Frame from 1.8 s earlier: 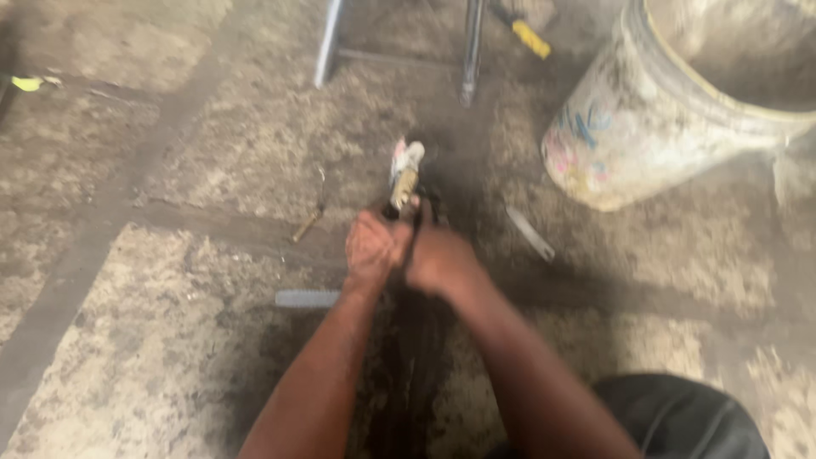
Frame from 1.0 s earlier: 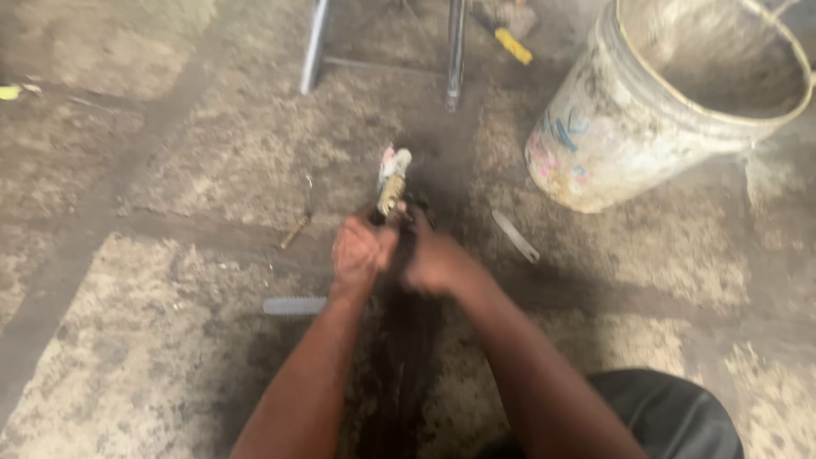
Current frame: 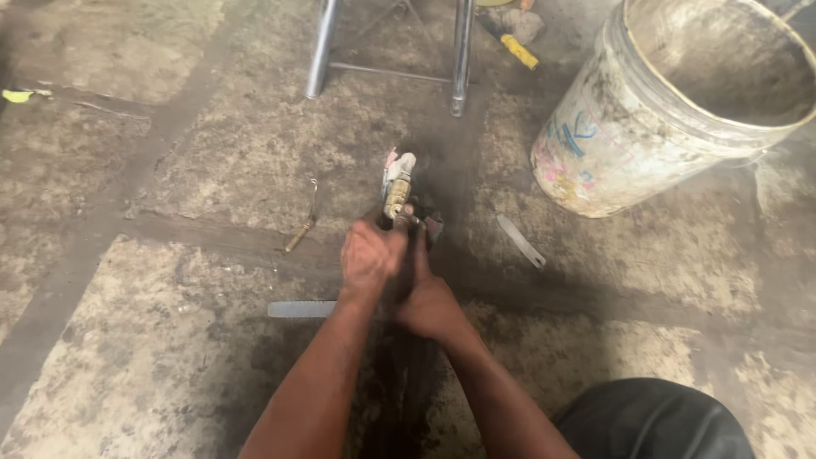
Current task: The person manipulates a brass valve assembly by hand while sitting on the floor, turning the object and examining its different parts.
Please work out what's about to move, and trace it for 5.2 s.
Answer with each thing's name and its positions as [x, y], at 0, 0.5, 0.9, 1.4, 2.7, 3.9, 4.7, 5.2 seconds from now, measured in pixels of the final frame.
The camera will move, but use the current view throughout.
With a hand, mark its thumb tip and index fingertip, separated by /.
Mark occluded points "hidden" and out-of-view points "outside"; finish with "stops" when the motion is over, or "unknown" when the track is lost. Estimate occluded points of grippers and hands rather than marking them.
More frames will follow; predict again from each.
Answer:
brass valve assembly with white fitting and black cap: [395, 208] [394, 208] [396, 211] [399, 221] [397, 229] [396, 232] [395, 226] [396, 224]
small black wire brush: [428, 223] [444, 223] [456, 222] [470, 222] [440, 221] [433, 231] stops
left hand: [405, 212]/[385, 209] [407, 214]/[378, 215] [413, 214]/[379, 217] [418, 216]/[382, 217] [415, 225]/[385, 217] [413, 229]/[386, 220] [412, 222]/[386, 213] [413, 220]/[390, 213]
right hand: [392, 287]/[433, 211] [406, 288]/[444, 211] [412, 290]/[443, 212] [461, 225]/[466, 207] [436, 219]/[439, 225] [423, 223]/[434, 228] [424, 220]/[432, 234] [425, 223]/[429, 238]

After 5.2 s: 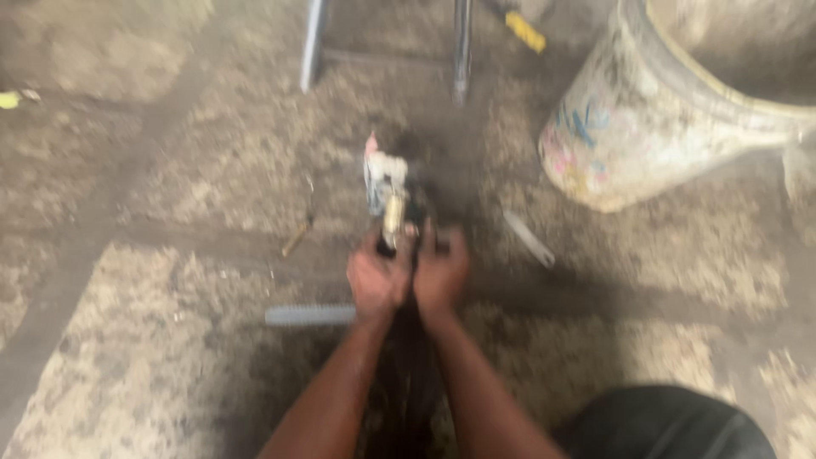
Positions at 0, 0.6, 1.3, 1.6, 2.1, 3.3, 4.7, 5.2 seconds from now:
small black wire brush: [435, 233] [448, 230] [434, 222] [437, 216] [479, 213] [429, 226] [429, 228] [448, 222]
left hand: [411, 223]/[388, 214] [413, 225]/[384, 212] [409, 223]/[383, 215] [407, 225]/[382, 216] [405, 208]/[380, 217] [409, 211]/[394, 228] stops
right hand: [427, 223]/[431, 238] [444, 214]/[454, 226] [425, 220]/[436, 220] [427, 218]/[437, 222] [459, 212]/[470, 212] [414, 231]/[420, 223] [416, 232]/[423, 223] [433, 229]/[440, 221]

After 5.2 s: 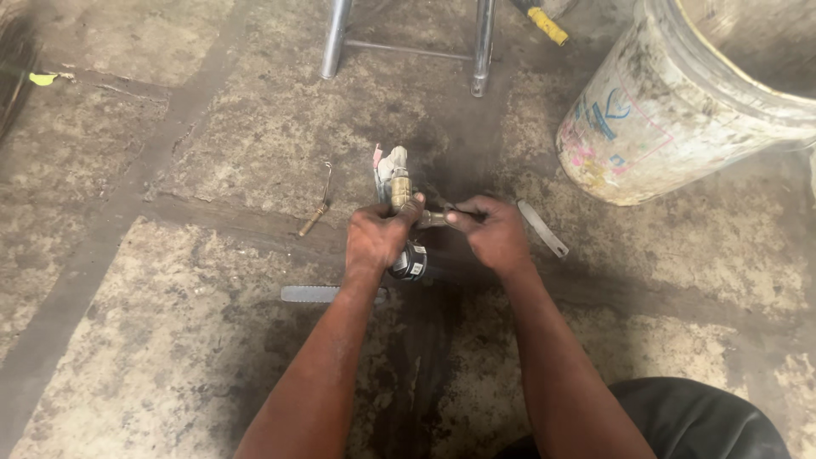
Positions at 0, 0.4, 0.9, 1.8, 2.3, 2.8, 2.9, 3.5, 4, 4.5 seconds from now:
small black wire brush: [459, 210] [446, 211] [505, 204] [449, 203] [426, 179] [425, 177] [433, 211] [436, 197] [423, 218] [432, 219]
left hand: [422, 199]/[400, 212] [419, 197]/[398, 215] [425, 200]/[392, 210] [412, 207]/[374, 167] [412, 203]/[390, 158] [408, 205]/[392, 156] [408, 205]/[389, 157] [404, 218]/[395, 165] [409, 216]/[411, 164] [407, 211]/[407, 157]
right hand: [444, 217]/[451, 210] [437, 215]/[447, 209] [482, 201]/[487, 203] [432, 199]/[434, 196] [416, 179]/[424, 184] [417, 179]/[428, 184] [424, 191]/[433, 196] [427, 187]/[432, 180] [421, 269]/[421, 223] [432, 287]/[423, 215]

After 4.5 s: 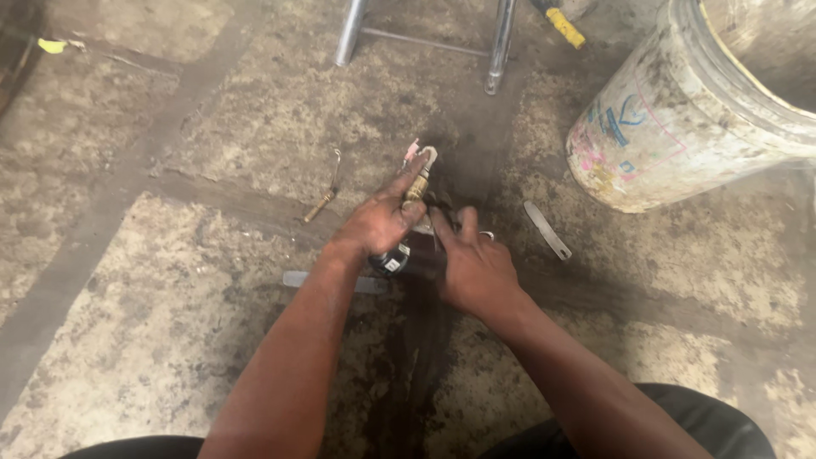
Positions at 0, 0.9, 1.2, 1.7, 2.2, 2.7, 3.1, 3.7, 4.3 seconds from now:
right hand: [441, 284]/[437, 212] [413, 273]/[441, 206] [405, 270]/[446, 208] [406, 266]/[450, 206] [417, 264]/[450, 198] [413, 279]/[447, 209] [418, 264]/[442, 199] [418, 275]/[450, 205] [419, 273]/[444, 209]

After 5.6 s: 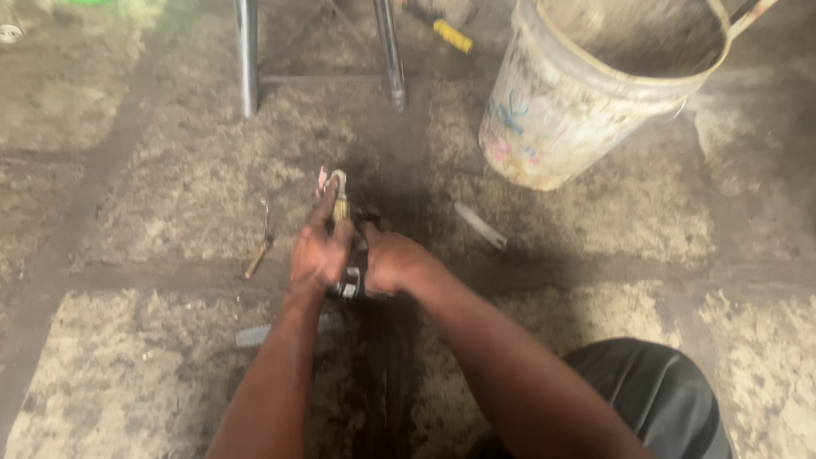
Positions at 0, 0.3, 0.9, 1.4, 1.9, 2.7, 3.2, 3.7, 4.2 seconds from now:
small black wire brush: [371, 224] [371, 227] [370, 233] [374, 233] [379, 234] [387, 231] [392, 229] [404, 229] [397, 222]
left hand: [353, 226]/[333, 182] [348, 225]/[330, 176] [345, 220]/[323, 178] [345, 223]/[324, 176] [346, 230]/[327, 185] [350, 221]/[326, 177] [355, 222]/[326, 177] [350, 214]/[295, 186] [353, 211]/[336, 228]
right hand: [365, 289]/[369, 216] [375, 292]/[366, 227] [383, 308]/[369, 228] [362, 278]/[358, 224] [353, 299]/[377, 225] [366, 297]/[381, 228] [379, 236]/[390, 215] [391, 231]/[394, 218] [382, 221]/[385, 221]

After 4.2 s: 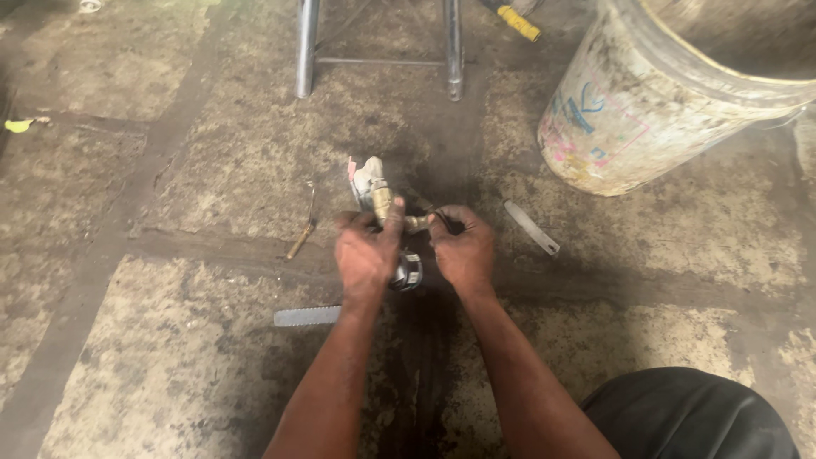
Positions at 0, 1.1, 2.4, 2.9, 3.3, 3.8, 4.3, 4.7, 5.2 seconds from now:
brass valve assembly with white fitting and black cap: [385, 214] [387, 216] [389, 216] [385, 212] [381, 208] [381, 212] [387, 213] [384, 219] [398, 241]
small black wire brush: [445, 219] [441, 222] [445, 221] [439, 216] [436, 212] [428, 201] [437, 226] [433, 221] [500, 217]
left hand: [401, 204]/[381, 220] [400, 203]/[382, 221] [400, 203]/[378, 215] [398, 204]/[380, 213] [397, 201]/[379, 211] [394, 202]/[381, 212] [399, 206]/[381, 211] [399, 212]/[378, 217] [412, 240]/[401, 235]
right hand: [429, 217]/[432, 217] [430, 215]/[434, 210] [433, 212]/[435, 211] [428, 212]/[432, 212] [426, 211]/[431, 208] [417, 201]/[426, 200] [425, 210]/[432, 213] [422, 214]/[430, 215] [479, 211]/[480, 213]

